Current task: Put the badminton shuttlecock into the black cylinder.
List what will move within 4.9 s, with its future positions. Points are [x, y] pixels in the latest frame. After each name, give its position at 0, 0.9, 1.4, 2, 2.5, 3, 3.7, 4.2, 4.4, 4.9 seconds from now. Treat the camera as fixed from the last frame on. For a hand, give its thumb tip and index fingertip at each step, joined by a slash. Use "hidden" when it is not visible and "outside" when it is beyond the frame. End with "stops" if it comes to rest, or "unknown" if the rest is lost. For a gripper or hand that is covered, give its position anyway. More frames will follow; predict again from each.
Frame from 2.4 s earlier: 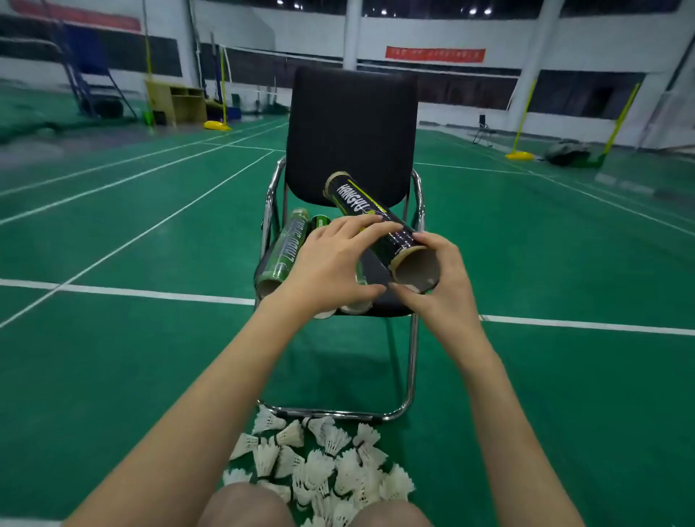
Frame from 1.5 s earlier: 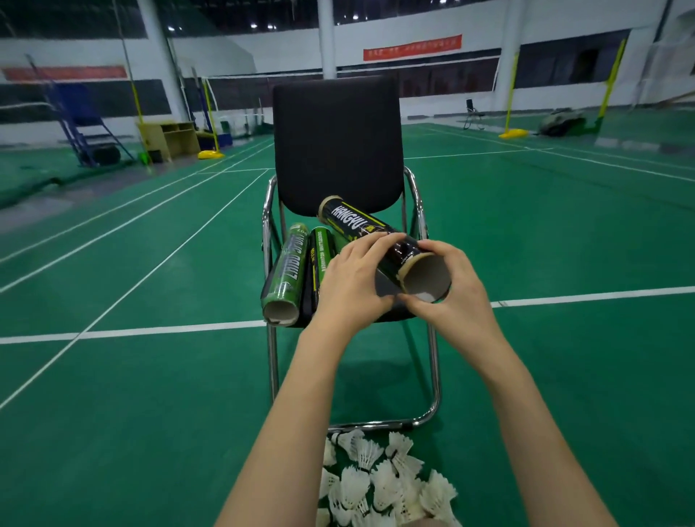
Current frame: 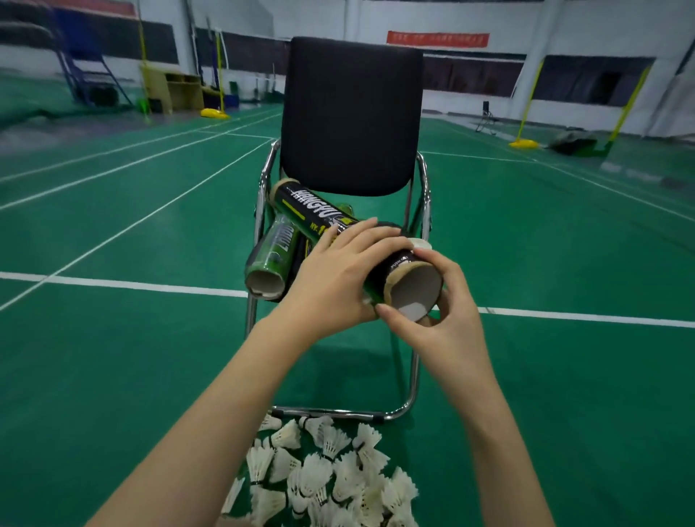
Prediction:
black shuttlecock tube: [353, 243] [298, 330] [272, 417] [249, 468] [242, 478] [241, 486] [241, 484] [252, 458] [262, 454] [282, 440]
white feather shuttlecock: hidden hidden hidden [340, 468] [340, 468] [341, 472] [344, 459] [337, 449] [338, 444] hidden
left hand: [389, 307]/[406, 237] [376, 380]/[381, 312] [334, 454]/[344, 394] [313, 484]/[317, 430] [307, 491]/[312, 437] [309, 503]/[314, 448] [311, 499]/[315, 444] [328, 470]/[331, 415] [332, 464]/[336, 411] [336, 463]/[337, 395]
right hand: [376, 308]/[406, 249] [380, 385]/[386, 324] [346, 448]/[346, 400] [355, 471]/[355, 459] [346, 478]/[347, 472] [346, 484]/[348, 480] [362, 459]/[362, 460] [328, 463]/[335, 454] [328, 456]/[338, 444] [347, 434]/[346, 421]

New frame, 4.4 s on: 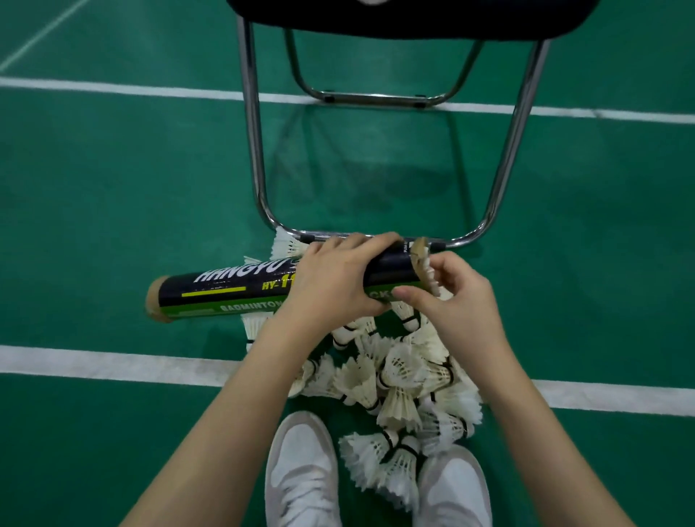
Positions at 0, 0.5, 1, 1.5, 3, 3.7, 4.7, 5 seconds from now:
black shuttlecock tube: [289, 284] [317, 265] [287, 296] [287, 301] [277, 328] [283, 331] stops
white feather shuttlecock: [403, 366] [403, 366] [403, 366] [403, 366] [403, 349] [425, 314] hidden hidden
left hand: [393, 298]/[398, 229] [397, 296]/[401, 205] [364, 324]/[375, 266] [362, 329]/[374, 274] [351, 334]/[343, 277] [351, 355]/[358, 295] [363, 356]/[369, 300] [362, 357]/[370, 301]
right hand: [392, 288]/[406, 272] [421, 258]/[421, 239] [392, 317]/[395, 291] [390, 325]/[390, 297] [409, 348]/[409, 345] [427, 313]/[428, 310] [388, 345]/[385, 322] [387, 345]/[385, 319]

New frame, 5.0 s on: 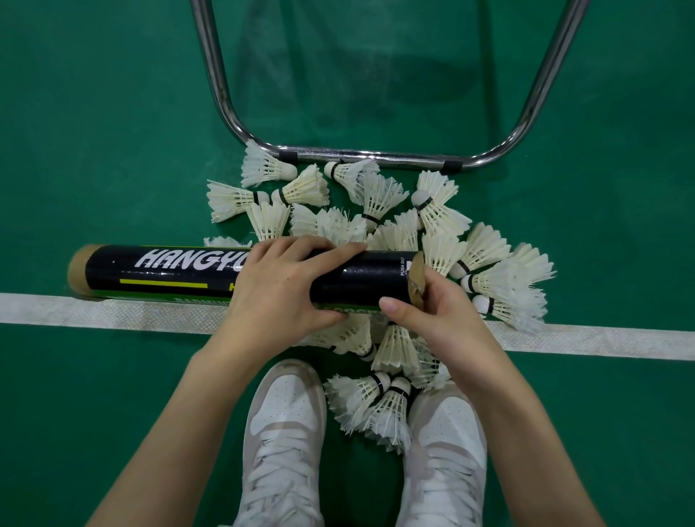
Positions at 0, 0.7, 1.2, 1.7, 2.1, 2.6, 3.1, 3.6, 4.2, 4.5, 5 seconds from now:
black shuttlecock tube: [248, 276] [233, 281] [235, 282] [236, 282] [235, 282] [233, 282] [242, 282] [245, 282] stops
white feather shuttlecock: [440, 251] [440, 251] [440, 251] [439, 263] [436, 261] [451, 250] [420, 267] [415, 283] hidden hidden hidden
left hand: [345, 308]/[357, 239] [327, 311]/[337, 241] [331, 310]/[336, 234] [331, 311]/[336, 235] [329, 311]/[336, 237] [331, 309]/[334, 237] [334, 306]/[338, 234] [333, 310]/[341, 237] [332, 314]/[341, 240] stops
right hand: [376, 297]/[374, 264] [407, 293]/[406, 267] [436, 246]/[448, 222] [439, 253]/[445, 241] [441, 257]/[449, 254] [470, 245]/[485, 246] [405, 272]/[422, 271] [379, 292]/[411, 273] [377, 292]/[390, 267] [377, 292]/[380, 265] [369, 308]/[361, 280]

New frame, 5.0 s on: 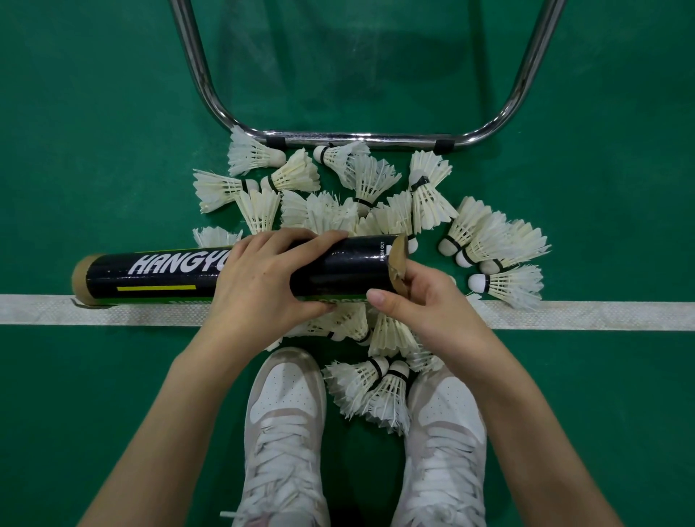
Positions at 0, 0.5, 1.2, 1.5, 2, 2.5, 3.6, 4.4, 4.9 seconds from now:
black shuttlecock tube: [240, 274] [227, 275] [227, 276] [227, 277] [226, 276] [225, 277] [230, 275] stops
white feather shuttlecock: [426, 289] [426, 289] [422, 284] [425, 277] [437, 267] [454, 260] hidden hidden hidden
right hand: [364, 293]/[355, 264] [417, 292]/[416, 263] [406, 300]/[413, 260] [414, 286]/[423, 245] [432, 269]/[441, 260] [462, 243]/[478, 250] [359, 289]/[388, 268] [363, 293]/[366, 266] [364, 293]/[362, 258]

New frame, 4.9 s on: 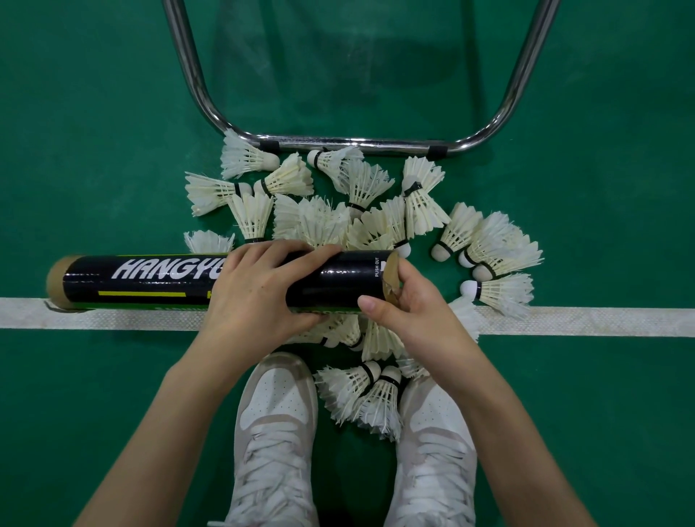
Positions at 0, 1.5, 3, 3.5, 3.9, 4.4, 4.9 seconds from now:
black shuttlecock tube: [224, 281] [201, 283] [223, 283] [223, 284] [209, 283] stops
white feather shuttlecock: [370, 231] [408, 228] hidden hidden hidden hidden hidden
white feather shuttlecock: [395, 222] [395, 222] [395, 222] [395, 222] [395, 222] [395, 222] [382, 229]
left hand: [324, 313]/[331, 244] [302, 303]/[300, 227] [325, 309]/[329, 230] [326, 313]/[332, 233] [310, 305]/[312, 228] [310, 303]/[307, 224] [308, 303]/[305, 224]
right hand: [355, 297]/[353, 263] [426, 217]/[439, 219] [351, 290]/[358, 264] [357, 298]/[355, 263] [367, 297]/[365, 263] [392, 226]/[388, 182] [388, 236]/[391, 220]

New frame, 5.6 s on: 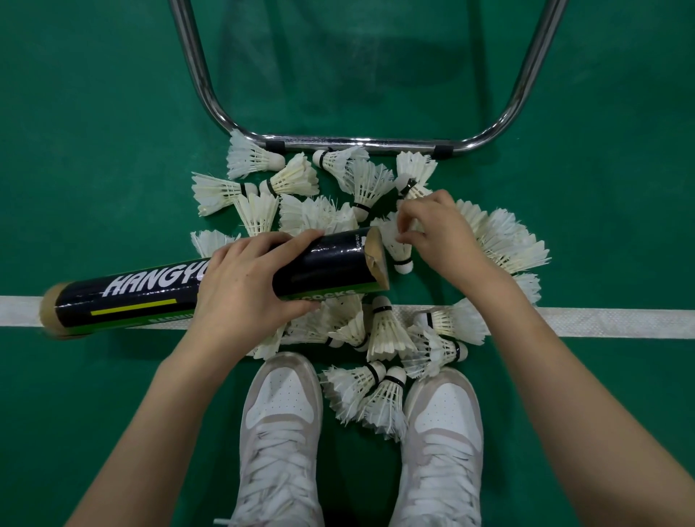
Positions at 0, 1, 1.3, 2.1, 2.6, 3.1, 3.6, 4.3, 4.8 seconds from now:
black shuttlecock tube: [215, 286] [223, 287] [225, 286] [230, 289] [240, 290] [252, 284] [261, 284] [268, 289] [253, 287]
white feather shuttlecock: [395, 241] [399, 254] [397, 261] hidden hidden hidden hidden hidden hidden
white feather shuttlecock: [526, 288] [526, 288] [526, 288] [526, 288] [526, 288] [526, 288] [526, 288] [534, 299] [505, 284]
left hand: [319, 303]/[314, 227] [324, 306]/[321, 228] [325, 308]/[324, 231] [332, 318]/[335, 237] [342, 327]/[349, 245] [354, 315]/[363, 238] [368, 317]/[376, 238] [377, 320]/[379, 243] [353, 310]/[358, 232]
right hand: [396, 233]/[399, 230] [362, 281]/[396, 250] [356, 288]/[382, 267] [366, 303]/[358, 280] [378, 321]/[363, 286] [450, 297]/[444, 272] [511, 294]/[537, 272] [523, 289]/[532, 288] [483, 273]/[492, 267]

